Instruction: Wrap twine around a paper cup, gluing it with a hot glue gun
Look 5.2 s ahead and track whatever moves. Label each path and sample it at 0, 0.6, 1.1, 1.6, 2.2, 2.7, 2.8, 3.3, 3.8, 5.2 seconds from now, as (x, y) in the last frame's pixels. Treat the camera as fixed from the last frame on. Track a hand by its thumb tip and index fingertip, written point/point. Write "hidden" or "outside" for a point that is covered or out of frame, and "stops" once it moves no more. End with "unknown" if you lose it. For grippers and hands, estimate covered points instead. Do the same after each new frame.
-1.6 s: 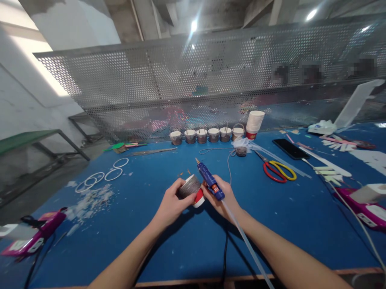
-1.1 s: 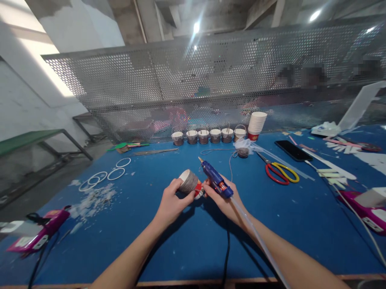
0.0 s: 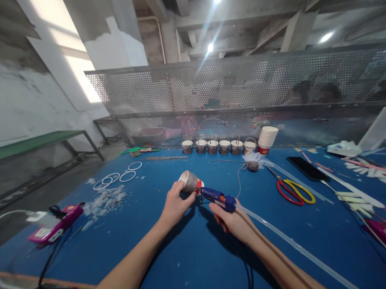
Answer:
twine-wrapped red paper cup: (191, 183) (192, 184) (192, 186) (192, 187) (192, 188) (193, 189) (193, 189) (193, 188) (192, 188) (204, 197)
blue hot glue gun: (218, 198) (218, 199) (220, 198) (220, 198) (218, 201) (224, 194) (227, 193) (222, 197) (222, 197) (221, 193)
left hand: (194, 192)/(191, 193) (196, 194)/(194, 189) (194, 194)/(195, 190) (192, 195)/(194, 191) (192, 195)/(196, 192) (192, 196)/(195, 191) (192, 194)/(194, 190) (193, 195)/(195, 192) (192, 195)/(194, 193) (204, 201)/(203, 205)
right hand: (207, 204)/(219, 220) (208, 203)/(223, 220) (211, 204)/(224, 219) (210, 205)/(223, 217) (209, 209)/(222, 219) (214, 199)/(227, 214) (215, 197)/(228, 213) (211, 204)/(222, 214) (211, 204)/(224, 215) (213, 200)/(215, 202)

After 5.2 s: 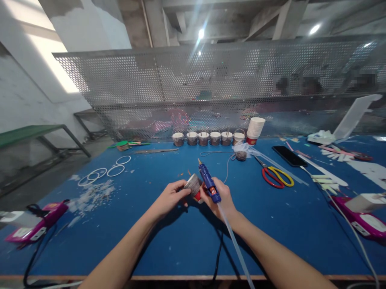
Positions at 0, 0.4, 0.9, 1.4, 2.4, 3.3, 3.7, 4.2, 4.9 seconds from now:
twine-wrapped red paper cup: (194, 187) (193, 189) (189, 184) (193, 186) (189, 186) (187, 182) (188, 183) (178, 175) hidden
blue hot glue gun: (209, 182) (209, 184) (207, 182) (213, 175) (212, 180) (209, 180) (209, 181) (209, 184) (207, 187)
left hand: (193, 190)/(192, 195) (193, 197)/(189, 195) (192, 192)/(192, 189) (194, 195)/(196, 189) (190, 191)/(190, 189) (189, 188)/(189, 187) (192, 190)/(191, 191) (183, 183)/(182, 183) unknown
right hand: (202, 189)/(204, 191) (203, 189)/(205, 192) (199, 189)/(202, 189) (206, 183)/(208, 183) (198, 191)/(200, 183) (201, 189)/(202, 187) (201, 188)/(204, 190) (198, 189)/(204, 205) (197, 193)/(209, 206)

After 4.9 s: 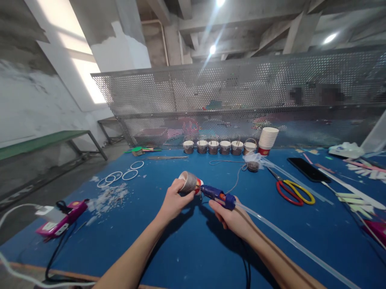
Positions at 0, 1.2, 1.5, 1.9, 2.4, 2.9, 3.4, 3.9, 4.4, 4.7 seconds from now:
twine-wrapped red paper cup: hidden (191, 186) (191, 186) (193, 188) (195, 190) (200, 194) (202, 201) (201, 201) (203, 202) (204, 197)
blue hot glue gun: (218, 197) (219, 196) (218, 196) (221, 195) (231, 185) (222, 191) (220, 191) (218, 192) (227, 184) (226, 186)
right hand: (207, 202)/(220, 217) (209, 202)/(222, 214) (209, 204)/(222, 216) (211, 201)/(225, 215) (218, 189)/(226, 205) (211, 199)/(213, 198) (212, 199)/(215, 201) (210, 201)/(214, 202) (216, 191)/(218, 193) (214, 193)/(214, 193)

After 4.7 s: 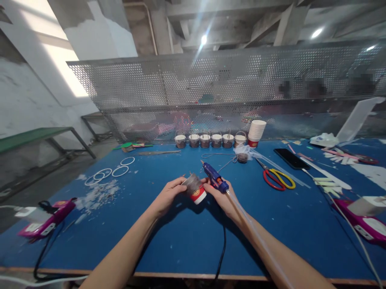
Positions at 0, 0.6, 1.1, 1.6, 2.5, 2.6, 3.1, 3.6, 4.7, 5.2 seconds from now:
twine-wrapped red paper cup: (195, 189) (194, 191) (195, 191) (186, 177) stops
blue hot glue gun: (215, 177) (210, 182) (211, 181) (212, 184) (205, 191) (207, 189) (211, 185) (204, 193) (207, 189) (209, 187)
left hand: (187, 187)/(190, 188) (189, 187)/(192, 185) (194, 195)/(195, 187) (187, 184)/(186, 178) (185, 182)/(184, 177) (185, 182)/(184, 177) (185, 184)/(184, 178) stops
right hand: (204, 184)/(204, 184) (202, 190)/(204, 189) (204, 190)/(207, 191) (199, 189)/(201, 194) (197, 196)/(207, 206) (198, 194)/(208, 205) (201, 190)/(212, 204) (197, 198)/(206, 206) (199, 195)/(211, 206) (200, 193)/(211, 204)

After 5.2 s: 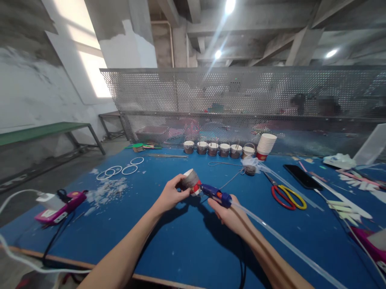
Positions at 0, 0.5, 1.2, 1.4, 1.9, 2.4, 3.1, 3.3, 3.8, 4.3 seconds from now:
twine-wrapped red paper cup: (191, 181) (193, 184) (201, 191) (203, 192) (205, 196) (205, 198) (206, 203) (206, 203) (206, 206) (204, 199)
blue hot glue gun: (216, 195) (232, 180) (218, 193) (219, 196) (216, 195) (217, 195) (218, 197) (219, 196) (222, 194) (229, 190)
left hand: (190, 190)/(191, 184) (191, 190)/(192, 183) (202, 197)/(200, 193) (203, 199)/(201, 193) (208, 203)/(206, 198) (207, 204)/(206, 199) (203, 204)/(202, 202) (205, 203)/(198, 204) (201, 199)/(199, 202) (199, 195)/(197, 197)
right hand: (207, 200)/(217, 213) (219, 183)/(224, 197) (211, 202)/(214, 202) (213, 204)/(217, 205) (210, 205)/(216, 204) (210, 204)/(216, 203) (212, 205)/(218, 206) (213, 203)/(219, 205) (214, 200)/(219, 202) (218, 195)/(219, 195)

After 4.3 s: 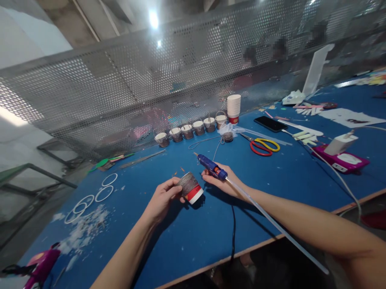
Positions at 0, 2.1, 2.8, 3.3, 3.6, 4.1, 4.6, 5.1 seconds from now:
twine-wrapped red paper cup: (191, 188) (184, 185) (185, 183) (178, 177) stops
blue hot glue gun: (212, 167) (222, 165) (204, 170) (206, 181) (204, 186) (203, 188) (205, 183) (207, 182)
left hand: (185, 187)/(185, 190) (187, 190)/(181, 185) (185, 189)/(183, 185) (180, 184)/(177, 181) (179, 184)/(177, 181) (180, 185)/(177, 183) stops
right hand: (204, 177)/(205, 176) (212, 177)/(213, 175) (198, 179)/(199, 177) (197, 191)/(201, 191) (199, 195)/(203, 198) (200, 196)/(208, 197) (201, 193)/(209, 196) (201, 192)/(210, 196)

